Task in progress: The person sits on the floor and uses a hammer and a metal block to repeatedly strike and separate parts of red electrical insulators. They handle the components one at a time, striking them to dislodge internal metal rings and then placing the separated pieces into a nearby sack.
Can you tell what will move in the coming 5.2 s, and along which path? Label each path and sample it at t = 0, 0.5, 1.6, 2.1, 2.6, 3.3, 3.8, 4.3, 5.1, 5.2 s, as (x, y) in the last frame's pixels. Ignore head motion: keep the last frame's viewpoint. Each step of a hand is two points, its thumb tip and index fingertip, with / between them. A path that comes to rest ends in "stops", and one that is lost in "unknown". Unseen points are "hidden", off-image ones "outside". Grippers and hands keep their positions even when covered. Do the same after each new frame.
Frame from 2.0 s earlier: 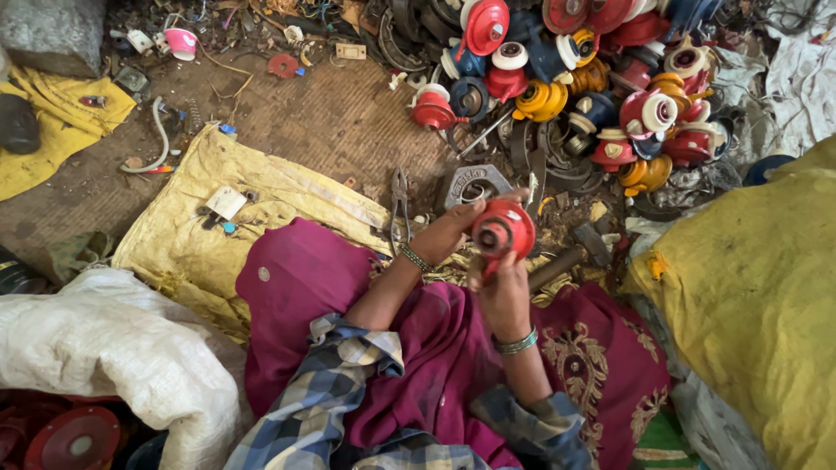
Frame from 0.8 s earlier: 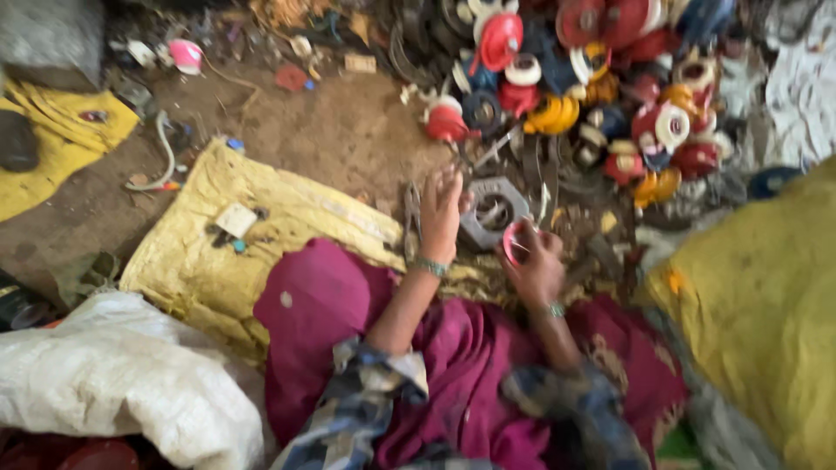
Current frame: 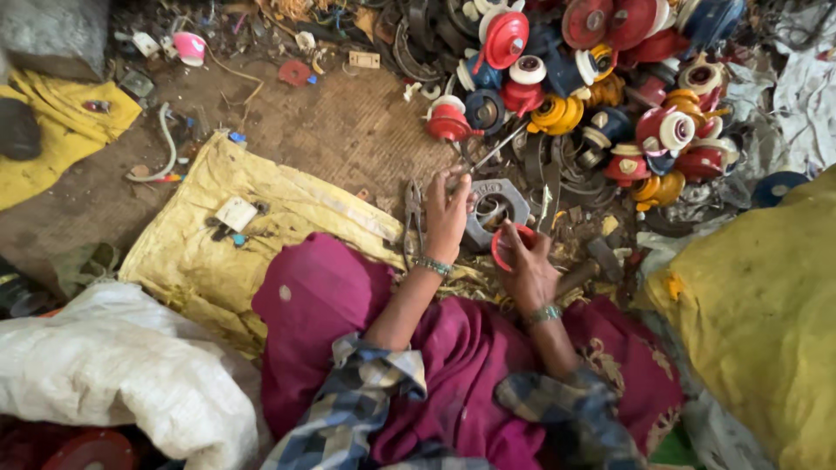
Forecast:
red round regulator with metal neck: (512, 245) (521, 243) (519, 249) (530, 250) (528, 265) (492, 225) (485, 226) (481, 220) (468, 210) (467, 209)
left hand: (466, 180)/(463, 172) (471, 183)/(470, 178) (513, 223)/(539, 220) (520, 251)/(540, 213) (504, 305)/(552, 230) (471, 198)/(506, 209) (466, 194)/(500, 204) (460, 193)/(500, 201) (443, 187)/(477, 184) (443, 186)/(483, 183)
right hand: (504, 253)/(519, 221) (512, 250)/(533, 217) (558, 240)/(516, 240) (547, 246)/(514, 242) (556, 248)/(528, 242) (537, 254)/(495, 264) (519, 270)/(516, 265) (514, 271)/(515, 265) stops

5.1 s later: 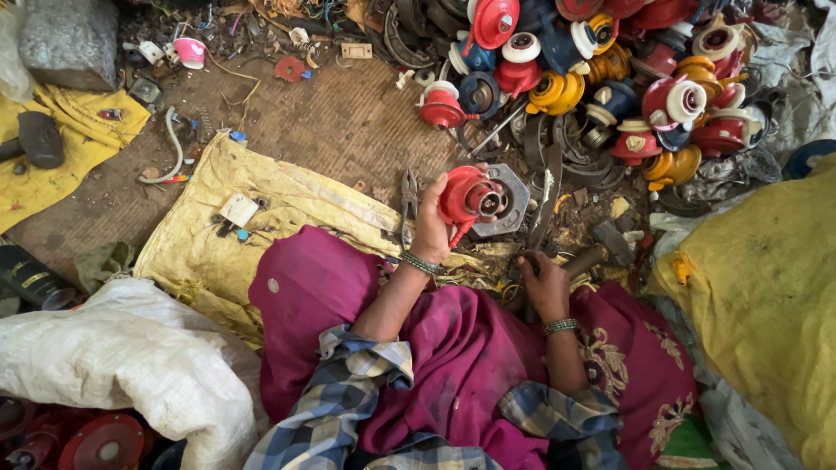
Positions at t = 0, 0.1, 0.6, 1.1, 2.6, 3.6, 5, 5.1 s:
red round regulator with metal neck: (469, 197) (467, 196) (462, 196) (461, 194) (474, 206) (386, 166) (455, 179) (456, 183)
left hand: (442, 175)/(477, 170) (440, 174)/(482, 169) (433, 169)/(479, 171) (424, 167)/(476, 169) (438, 177)/(476, 178) (347, 151)/(376, 134) (440, 157)/(458, 146) (441, 155)/(458, 151)
right hand: (521, 259)/(523, 252) (521, 259)/(523, 252) (521, 259)/(523, 252) (521, 258)/(523, 252) (520, 258)/(524, 252) (462, 232)/(464, 221) (533, 269)/(555, 252) (530, 267)/(552, 248)

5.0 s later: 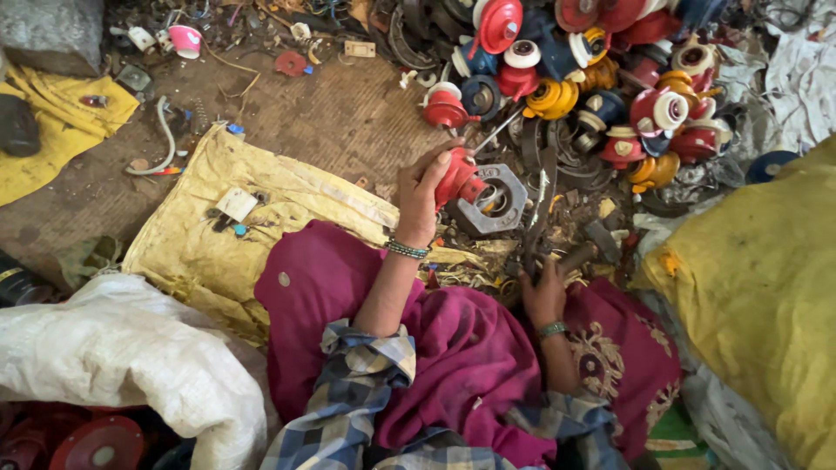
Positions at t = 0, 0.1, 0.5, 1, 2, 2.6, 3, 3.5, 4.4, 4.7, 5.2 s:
red round regulator with metal neck: (456, 178) (454, 182) (453, 195) (461, 200) (464, 203) stops
long curved machete blade: (541, 213) (540, 211) (537, 207) (564, 185) (568, 185) (505, 232) (636, 179) (654, 159) (518, 176) (564, 184) (659, 189)
left hand: (442, 156)/(459, 146) (441, 154)/(456, 151) (450, 164)/(451, 177) (449, 167)/(451, 177) (457, 184)/(449, 176) (460, 183)/(448, 178) stops
right hand: (521, 268)/(542, 251) (518, 266)/(539, 248) (514, 258)/(537, 236) (528, 260)/(533, 248) (514, 263)/(518, 254) (497, 254)/(508, 242) (542, 271)/(541, 260) (556, 266)/(554, 255) (508, 248)/(516, 244) (517, 259)/(524, 247) (542, 263)/(541, 258)

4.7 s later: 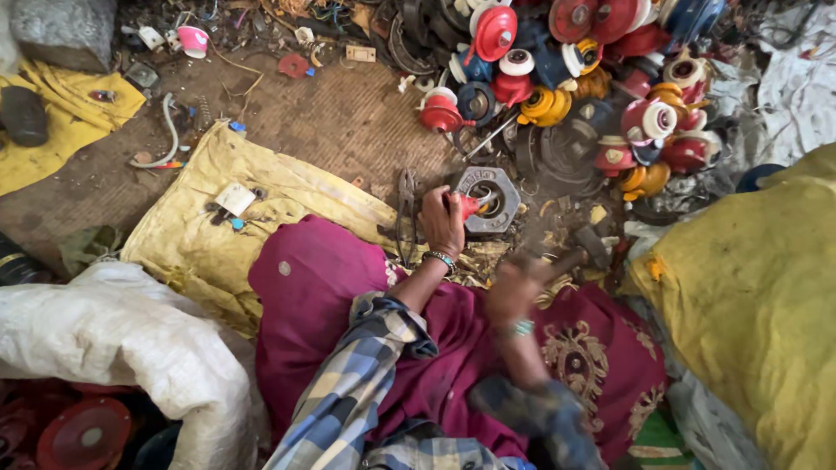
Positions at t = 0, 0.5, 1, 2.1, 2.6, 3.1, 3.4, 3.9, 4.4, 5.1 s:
red round regulator with metal neck: (464, 205) (464, 207) (462, 205) (461, 203) (443, 191) (451, 192) (452, 193) (451, 201) (453, 203) (462, 204)
long curved machete blade: (555, 189) (646, 196) (699, 190) (609, 193) (537, 200) (527, 215) (527, 214) (526, 214) (527, 209) (459, 200)
left hand: (457, 188)/(447, 182) (458, 191)/(448, 183) (456, 190)/(445, 182) (451, 185)/(442, 180) (413, 162)/(442, 163) (417, 165)/(455, 163) (416, 165)/(458, 165) (426, 166)/(455, 183) (440, 171)/(441, 180) (438, 175)/(433, 161)
right hand: (509, 262)/(517, 251) (533, 267)/(533, 262) (560, 276)/(559, 261) (525, 265)/(521, 263) (520, 255)/(521, 262) (508, 255)/(517, 265) (508, 256)/(516, 264) (507, 252)/(516, 260) (507, 247)/(516, 253) (469, 261)/(479, 265)

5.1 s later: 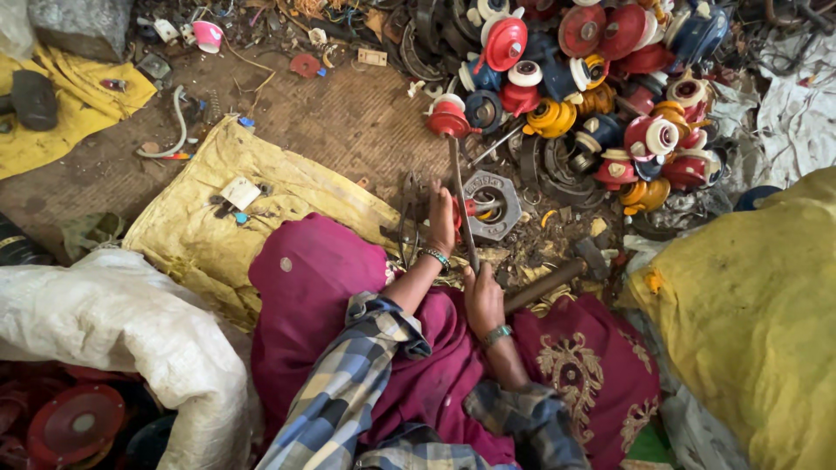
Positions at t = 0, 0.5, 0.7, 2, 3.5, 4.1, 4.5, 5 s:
long curved machete blade: (461, 206) (635, 178) (475, 207) (595, 145) (554, 207) (537, 212) stops
left hand: (442, 180)/(437, 167) (450, 177)/(437, 162) (455, 180)/(443, 166) (456, 182)/(436, 165) (459, 184)/(428, 170) (439, 170)/(485, 165) (440, 169)/(490, 165) (445, 180)/(493, 173)
right hand: (468, 268)/(478, 273) (535, 283)/(523, 275) (484, 264)/(486, 265) (551, 261)/(549, 261) (537, 262)/(536, 268) (510, 272)/(531, 265) stops

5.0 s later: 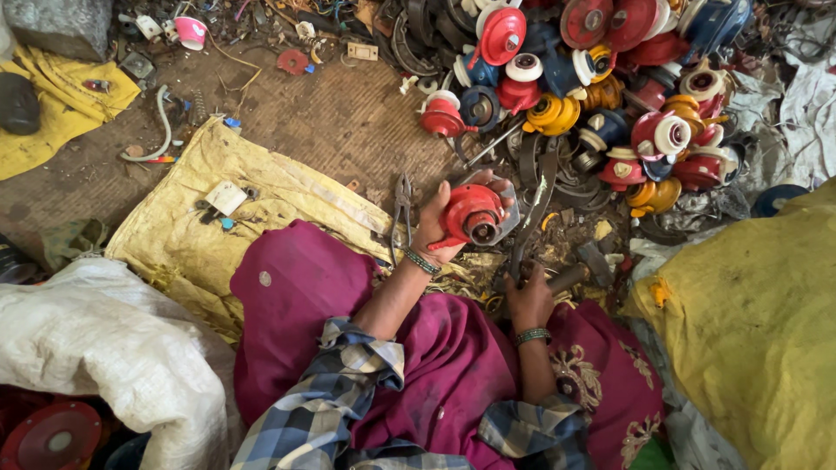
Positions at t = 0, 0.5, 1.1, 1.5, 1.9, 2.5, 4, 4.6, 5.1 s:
left hand: (439, 181)/(491, 174) (449, 193)/(500, 184) (441, 170)/(476, 173) (448, 173)/(485, 166) (450, 175)/(486, 167) (448, 183)/(490, 172) (482, 209)/(478, 181) (435, 168)/(476, 161) (436, 169)/(474, 158)

